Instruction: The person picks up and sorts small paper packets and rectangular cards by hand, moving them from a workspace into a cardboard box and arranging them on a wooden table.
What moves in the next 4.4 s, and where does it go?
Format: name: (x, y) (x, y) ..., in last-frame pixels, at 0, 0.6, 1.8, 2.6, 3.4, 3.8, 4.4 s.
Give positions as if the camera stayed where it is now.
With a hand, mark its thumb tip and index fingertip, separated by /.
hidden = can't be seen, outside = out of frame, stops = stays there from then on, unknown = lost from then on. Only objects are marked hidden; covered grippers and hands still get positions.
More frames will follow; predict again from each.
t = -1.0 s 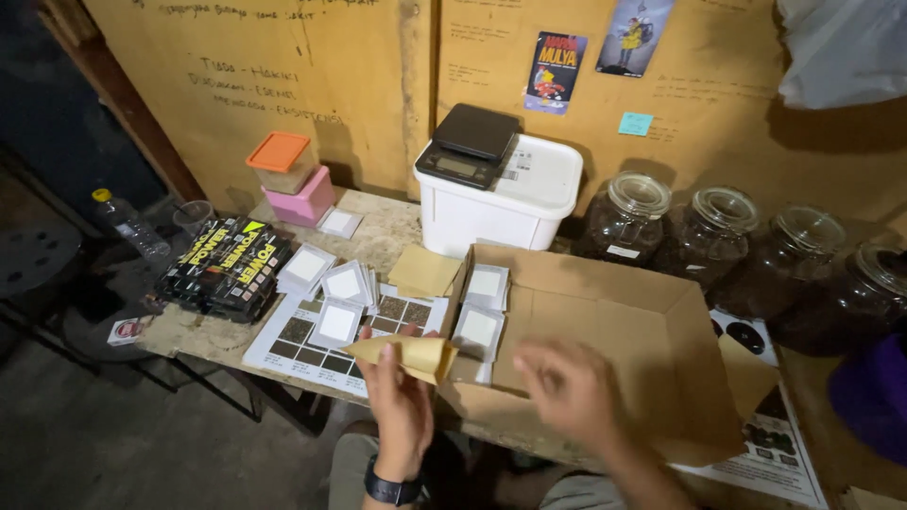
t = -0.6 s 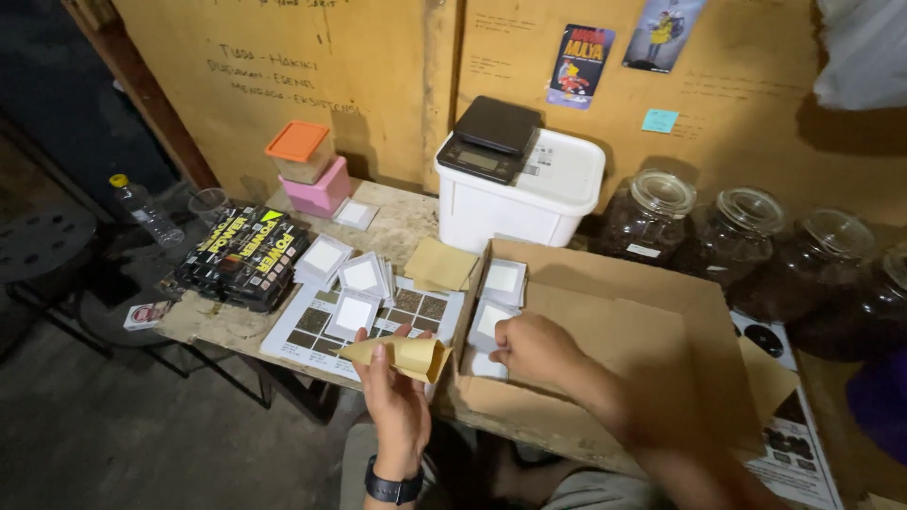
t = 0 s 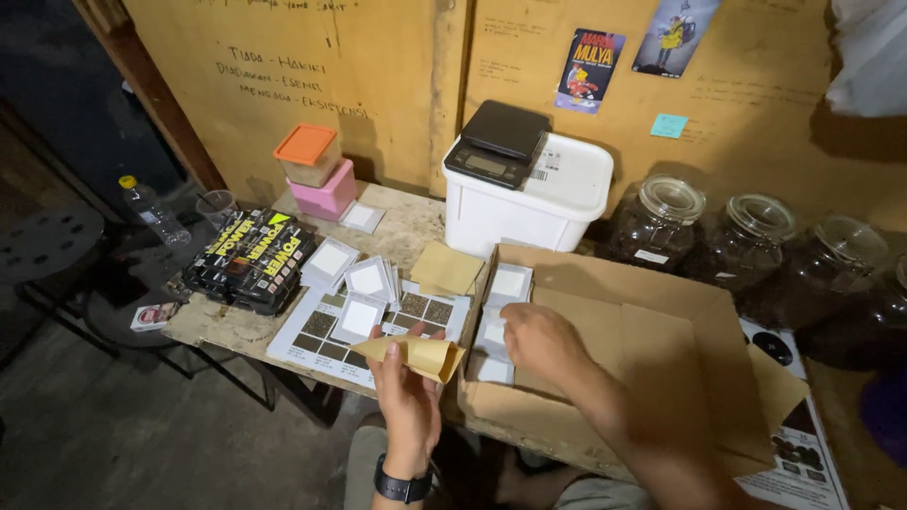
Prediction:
brown paper envelope: (415, 356) (459, 336) (479, 356) (588, 391) (596, 421) (601, 442) (655, 480)
white filter sachet: (493, 331) (560, 356) (539, 381) hidden hidden hidden hidden
left hand: (391, 348)/(376, 325) (427, 328)/(430, 312) (453, 350)/(447, 318) (552, 387)/(542, 352) (605, 447)/(602, 427) (618, 460)/(611, 426) (651, 458)/(646, 450)
right hand: (516, 326)/(509, 327) (563, 361)/(560, 349) (529, 395)/(524, 376) (612, 405)/(616, 411) (612, 431)/(626, 408) (647, 444)/(625, 449) (715, 501)/(683, 481)

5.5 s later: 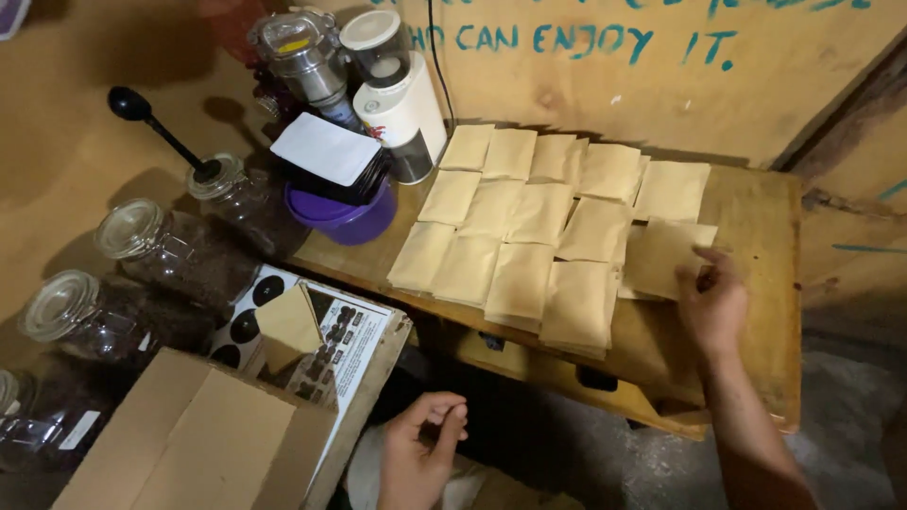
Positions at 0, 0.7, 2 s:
left hand: (459, 408)/(465, 405) (338, 346)/(338, 334) (257, 329)/(265, 313)
right hand: (684, 269)/(697, 252) (678, 270)/(691, 261) (689, 263)/(697, 291)

